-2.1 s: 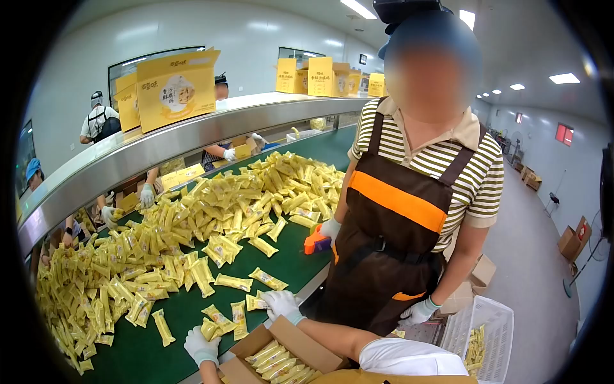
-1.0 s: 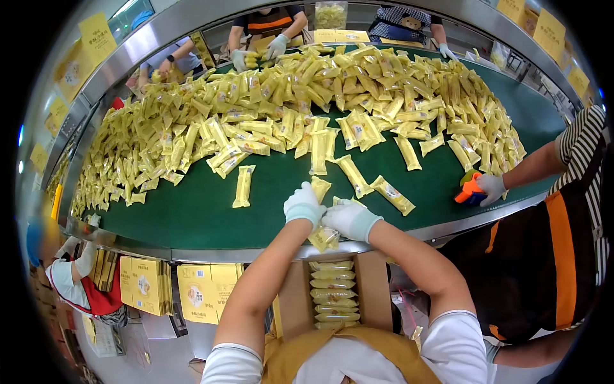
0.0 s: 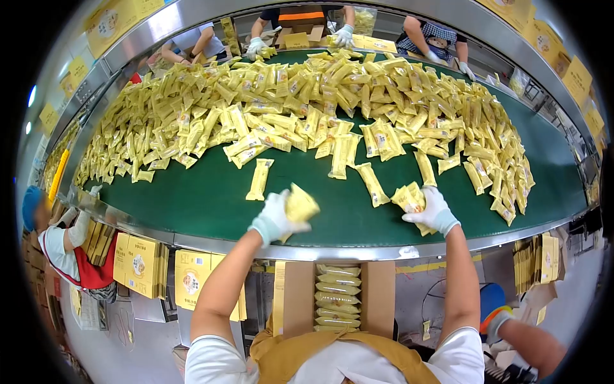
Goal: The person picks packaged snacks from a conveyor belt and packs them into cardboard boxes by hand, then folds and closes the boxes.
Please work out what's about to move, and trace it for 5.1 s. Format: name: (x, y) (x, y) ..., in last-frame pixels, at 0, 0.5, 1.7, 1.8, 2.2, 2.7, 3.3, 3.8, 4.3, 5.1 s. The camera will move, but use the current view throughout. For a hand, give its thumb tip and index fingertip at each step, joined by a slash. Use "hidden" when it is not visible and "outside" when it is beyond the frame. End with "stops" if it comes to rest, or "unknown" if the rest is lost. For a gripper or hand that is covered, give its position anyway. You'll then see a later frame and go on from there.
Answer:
bunch of yellow snack packets: (298, 206) (285, 180) (322, 284) (339, 292) (347, 292) (351, 290) (348, 282) hidden hidden hidden
bunch of yellow snack packets: (412, 202) (403, 211) (324, 320) (326, 323) (326, 325) (333, 327) (345, 317) hidden hidden hidden
bunch of yellow snack packets: hidden hidden hidden hidden hidden hidden (351, 155) (338, 148) (346, 188) (394, 170)
left hand: (307, 228)/(285, 191) (300, 195)/(277, 169) (333, 314)/(315, 241) (341, 321)/(332, 252) (345, 307)/(342, 262) (347, 300)/(349, 260) (331, 296)/(348, 279) (287, 212)/(268, 190) stops
right hand: (404, 220)/(418, 196) (398, 233)/(410, 202) (334, 331)/(324, 298) (326, 327)/(314, 299) (327, 339)/(327, 307) (340, 316)/(338, 311) (373, 303)/(362, 296) (321, 146)/(337, 123) (359, 214)/(341, 192) (399, 187)/(405, 169)

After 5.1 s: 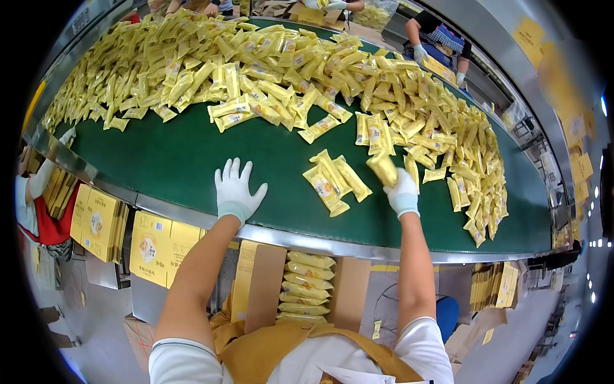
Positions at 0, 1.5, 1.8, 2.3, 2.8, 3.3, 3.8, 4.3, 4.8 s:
yellow cardboard box: (306, 288) (306, 288) (306, 288) (306, 288) (306, 288) (306, 288) (315, 285) (312, 291) (325, 246)
bunch of yellow snack packets: (384, 169) (394, 203) (392, 187) (363, 196) (381, 228) (298, 312) (312, 309) (312, 309) hidden
left hand: (263, 186)/(247, 162) (261, 185)/(248, 163) (262, 185)/(248, 163) (261, 185)/(247, 162) (262, 185)/(247, 163) (265, 208)/(254, 180) (265, 242)/(269, 216) (266, 255)/(271, 233) (298, 310)/(260, 263)
right hand: (384, 188)/(394, 171) (386, 220)/(414, 195) (388, 184)/(383, 181) (359, 221)/(377, 191) (369, 252)/(405, 207) (308, 336)/(295, 292) (343, 279)/(348, 261) (338, 275)/(342, 268) (375, 241)/(381, 251)

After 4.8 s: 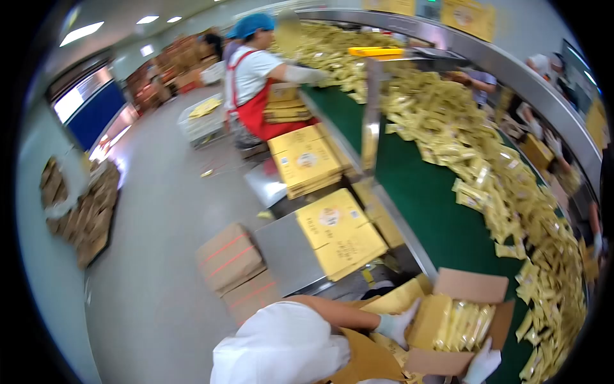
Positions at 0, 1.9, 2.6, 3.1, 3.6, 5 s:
loose heap of yellow snack packets: hidden hidden hidden hidden (545, 298) (507, 257)

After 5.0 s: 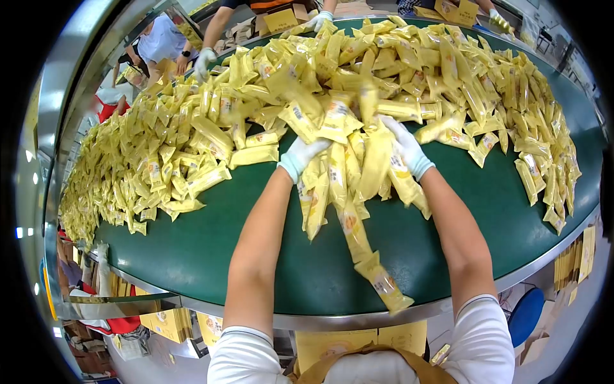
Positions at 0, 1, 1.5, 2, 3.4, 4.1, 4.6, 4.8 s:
loose heap of yellow snack packets: (350, 163) (348, 215) stops
yellow cardboard box: (360, 346) (360, 346) (350, 341) (356, 325) outside outside outside outside
left hand: (327, 141)/(328, 128) (285, 294)/(268, 266) (301, 341)/(286, 328) (316, 342)/(296, 326) outside outside outside outside
right hand: (381, 139)/(382, 117) (383, 317)/(381, 304) (429, 319)/(443, 302) (416, 318)/(410, 310) (452, 377)/(464, 359) outside outside/(407, 367) outside/(392, 363)

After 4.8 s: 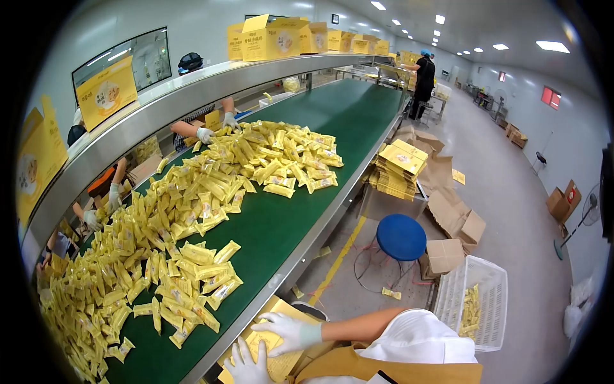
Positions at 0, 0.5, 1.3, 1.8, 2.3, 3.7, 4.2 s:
yellow cardboard box: (272, 346) (264, 343) (270, 349) (260, 357) (264, 352) (258, 353) (258, 353)
bunch of yellow snack packets: hidden hidden hidden hidden hidden (173, 332) (159, 334)
left hand: (283, 377)/(260, 344) (236, 367)/(238, 351) (248, 365)/(256, 356) (249, 363)/(241, 360) (253, 366)/(232, 360) (192, 356)/(171, 338) (169, 347)/(159, 343)
right hand: (271, 350)/(255, 323) (284, 316)/(279, 293) (276, 340)/(268, 303) (270, 352)/(260, 317) (279, 327)/(272, 314) (237, 267)/(226, 253) (244, 270)/(235, 260)

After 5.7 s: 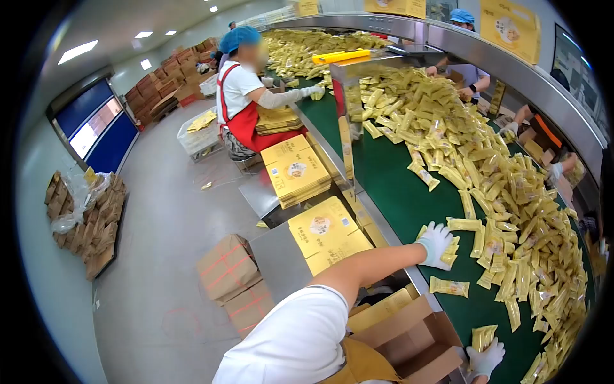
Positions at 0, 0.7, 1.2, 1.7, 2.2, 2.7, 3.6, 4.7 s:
bunch of yellow snack packets: (441, 246) (440, 251) (443, 252) (470, 232) (462, 248) (457, 259) (443, 284) (422, 337)
bunch of yellow snack packets: (483, 340) (480, 315) (452, 297) (485, 308) (481, 320) (481, 323) (400, 348) (379, 352)
left hand: (445, 267)/(448, 234) (439, 270)/(450, 237) (438, 268)/(449, 232) (477, 248)/(474, 223) (453, 267)/(467, 238) (450, 278)/(466, 238) (439, 247)/(459, 269) (426, 345)/(437, 341)
right hand: (470, 351)/(493, 341) (467, 329)/(489, 313) (445, 315)/(461, 294) (474, 314)/(485, 306) (465, 332)/(488, 317) (465, 333)/(501, 318) (389, 364)/(416, 331) (384, 356)/(389, 349)

